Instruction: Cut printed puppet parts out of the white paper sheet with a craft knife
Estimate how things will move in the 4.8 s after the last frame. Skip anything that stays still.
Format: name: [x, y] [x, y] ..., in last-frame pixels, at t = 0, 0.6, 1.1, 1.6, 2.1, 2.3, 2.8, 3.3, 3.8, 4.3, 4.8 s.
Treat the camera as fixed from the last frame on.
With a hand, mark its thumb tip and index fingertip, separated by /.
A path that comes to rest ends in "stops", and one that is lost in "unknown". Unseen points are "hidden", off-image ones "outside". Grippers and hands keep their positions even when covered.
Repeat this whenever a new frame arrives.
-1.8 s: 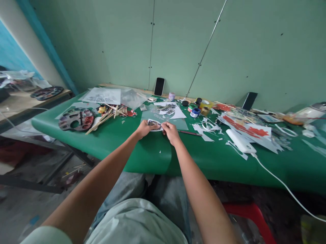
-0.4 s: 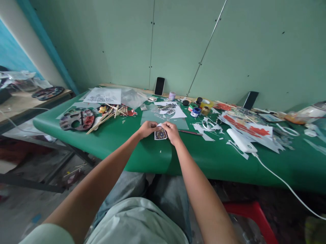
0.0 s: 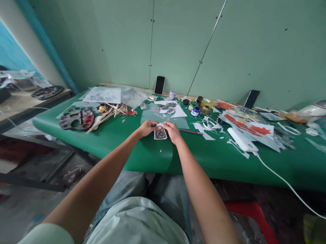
printed paper puppet piece: [160, 133] [157, 133] [157, 133] [155, 134] [155, 134] [157, 134] [157, 126] [157, 127] [157, 127] [154, 124] [156, 129]
left hand: [161, 127]/[160, 128] [161, 126]/[159, 129] [160, 126]/[160, 128] [160, 127]/[159, 129] [161, 127]/[160, 129] [161, 126]/[159, 129] [159, 122]/[158, 125] [159, 123]/[157, 126] [158, 123]/[157, 126] [157, 119]/[156, 122] [160, 124]/[157, 127]

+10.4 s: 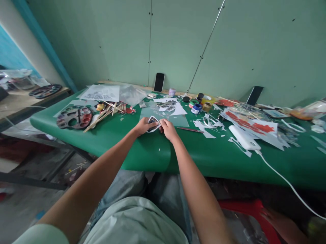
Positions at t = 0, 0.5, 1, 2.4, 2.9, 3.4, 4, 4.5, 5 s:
thin white paper border offcut: hidden hidden hidden [165, 125] [165, 122] [166, 119] [169, 115] [175, 118] [175, 118]
left hand: [158, 123]/[154, 127] [156, 119]/[154, 123] [154, 114]/[156, 117] [159, 123]/[157, 125] [159, 123]/[157, 125] [158, 122]/[157, 124] [158, 122]/[157, 124] [159, 122]/[156, 123] [156, 119]/[154, 119]
right hand: [159, 119]/[158, 125] [160, 120]/[161, 126] [161, 118]/[161, 124] [165, 117]/[161, 120] [170, 115]/[170, 121] [173, 113]/[172, 121] [170, 115]/[171, 114] [159, 120]/[158, 123] [160, 121]/[160, 115]

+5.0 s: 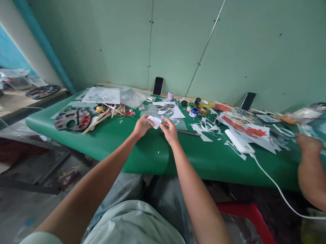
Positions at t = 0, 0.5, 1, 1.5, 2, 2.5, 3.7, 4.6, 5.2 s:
printed paper puppet piece: [154, 121] [157, 121] [156, 123] [154, 122] [154, 126] [153, 127] [153, 130] stops
left hand: [155, 122]/[154, 122] [156, 122]/[155, 122] [156, 122]/[156, 123] [156, 123]/[154, 122] [158, 126]/[154, 130] [157, 126]/[156, 129] [156, 124]/[154, 128] [157, 123]/[157, 124] [156, 124]/[156, 123]
right hand: [160, 125]/[160, 119] [160, 124]/[161, 118] [160, 124]/[159, 122] [159, 125]/[158, 124] [159, 123]/[159, 128] [157, 125]/[158, 131] [158, 126]/[156, 126] [161, 124]/[161, 125] [157, 126]/[158, 127]

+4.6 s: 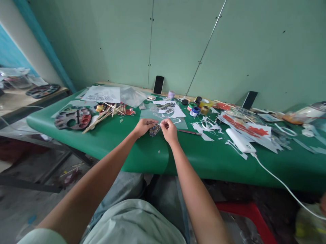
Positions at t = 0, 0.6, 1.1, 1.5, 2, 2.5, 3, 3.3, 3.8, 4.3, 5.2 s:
left hand: [157, 123]/[157, 123] [157, 123]/[156, 122] [158, 124]/[157, 125] [157, 124]/[157, 125] [157, 123]/[156, 125] [157, 123]/[155, 125] [158, 126]/[155, 128] [158, 125]/[155, 127] [158, 127]/[157, 129] stops
right hand: [161, 124]/[162, 124] [157, 125]/[158, 126] [160, 124]/[159, 124] [160, 124]/[158, 123] [163, 121]/[159, 122] [156, 125]/[158, 130] [158, 124]/[159, 126] [158, 125]/[160, 130] stops

